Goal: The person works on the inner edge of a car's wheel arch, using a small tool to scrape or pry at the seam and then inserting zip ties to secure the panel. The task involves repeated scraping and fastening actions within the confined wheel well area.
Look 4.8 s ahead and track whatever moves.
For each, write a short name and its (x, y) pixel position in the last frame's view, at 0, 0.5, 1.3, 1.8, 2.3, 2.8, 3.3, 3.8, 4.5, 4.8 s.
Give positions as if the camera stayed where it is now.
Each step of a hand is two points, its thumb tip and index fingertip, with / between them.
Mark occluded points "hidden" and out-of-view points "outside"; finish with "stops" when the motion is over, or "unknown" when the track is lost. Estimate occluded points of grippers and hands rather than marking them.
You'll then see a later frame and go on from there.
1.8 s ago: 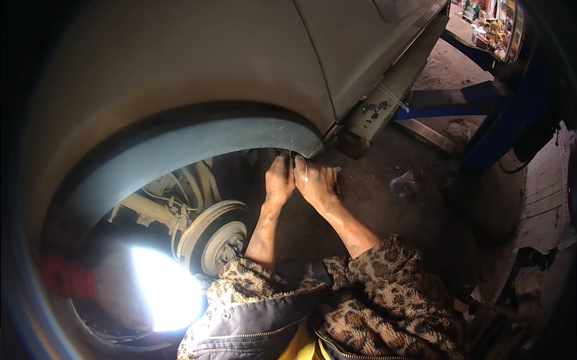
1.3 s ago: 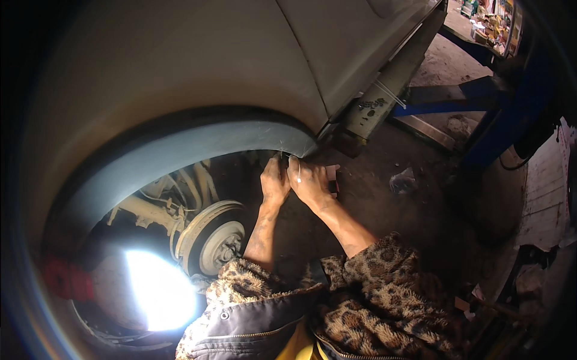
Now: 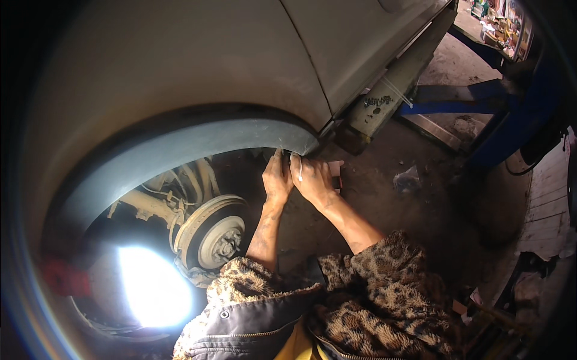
white zip tie: (300, 166) (301, 166) (302, 165) (297, 162) (302, 161) (293, 148) (296, 151) (292, 152) (292, 155) (299, 157)
left hand: (286, 161)/(279, 147) (288, 161)/(279, 147) (287, 160)/(280, 146) (285, 159)/(280, 148) (284, 155)/(282, 150) (278, 149)/(277, 150) (260, 155)/(265, 152) (269, 167)/(269, 174) (289, 177)/(293, 176) (293, 148)/(297, 157)
right hand: (296, 165)/(296, 159) (296, 162)/(296, 159) (296, 165)/(295, 154) (293, 164)/(292, 154) (296, 163)/(296, 156) (297, 160)/(296, 155) (312, 162)/(300, 167) (303, 154)/(294, 162) (292, 157)/(293, 168) (296, 158)/(299, 168)

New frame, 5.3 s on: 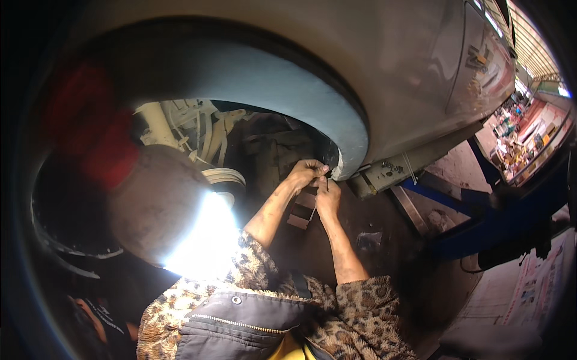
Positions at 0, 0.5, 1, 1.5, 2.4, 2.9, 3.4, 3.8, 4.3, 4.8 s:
white zip tie: (327, 175) (321, 169) (326, 161) (324, 156) (322, 156) (324, 158) (321, 161) (336, 165) (320, 186) (320, 195)
left hand: (328, 168)/(326, 172) (310, 177)/(310, 182) (314, 162)/(316, 162) (317, 163)/(320, 165) (319, 168)/(322, 170) (316, 169)/(320, 171) (321, 169)/(325, 173) (329, 176)/(333, 176) (319, 179)/(323, 180) (321, 172)/(323, 176)
right hand: (323, 179)/(317, 186) (328, 182)/(321, 192) (331, 178)/(326, 188) (331, 175)/(325, 184) (330, 174)/(324, 184) (327, 175)/(322, 184) (334, 186)/(334, 188) (329, 188)/(329, 190) (318, 199)/(320, 202) (319, 215)/(322, 219)

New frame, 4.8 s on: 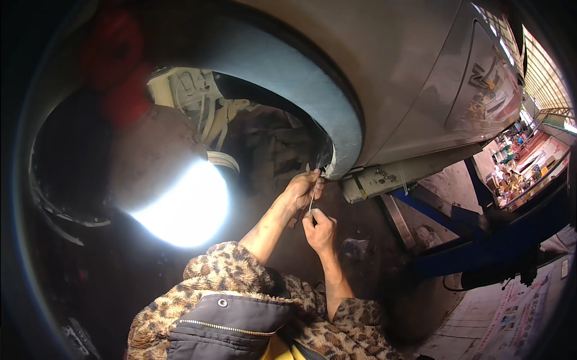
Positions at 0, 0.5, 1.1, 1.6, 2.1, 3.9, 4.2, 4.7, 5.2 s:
white zip tie: (313, 193) (320, 200) (319, 183) (319, 185) (319, 186) (330, 197) stops
left hand: (317, 170)/(318, 175) (318, 177)/(321, 184) (313, 185)/(292, 181) (320, 187)/(319, 194) (320, 193)/(323, 200) (272, 208)/(272, 202) (278, 206)/(271, 196) (280, 204)/(273, 195) (284, 208)/(280, 196)
right hand: (310, 213)/(312, 218) (324, 220)/(323, 220) (295, 197)/(300, 190) (290, 200)/(298, 188) (271, 199)/(277, 184) (289, 200)/(295, 182) (297, 204)/(303, 186) (291, 200)/(295, 182) (290, 197)/(297, 179)

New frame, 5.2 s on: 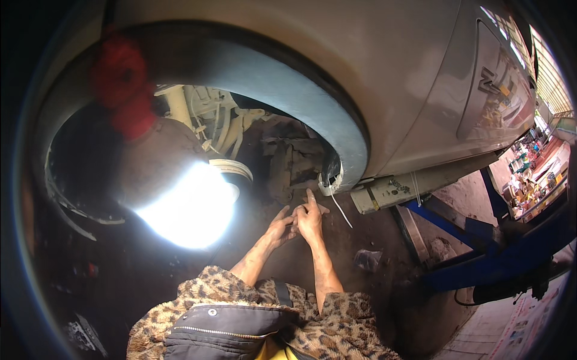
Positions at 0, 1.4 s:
white zip tie: (340, 208) (330, 189)
left hand: (293, 218)/(290, 207) (324, 181)/(331, 172)
right hand: (299, 207)/(307, 190) (331, 196)/(330, 193)

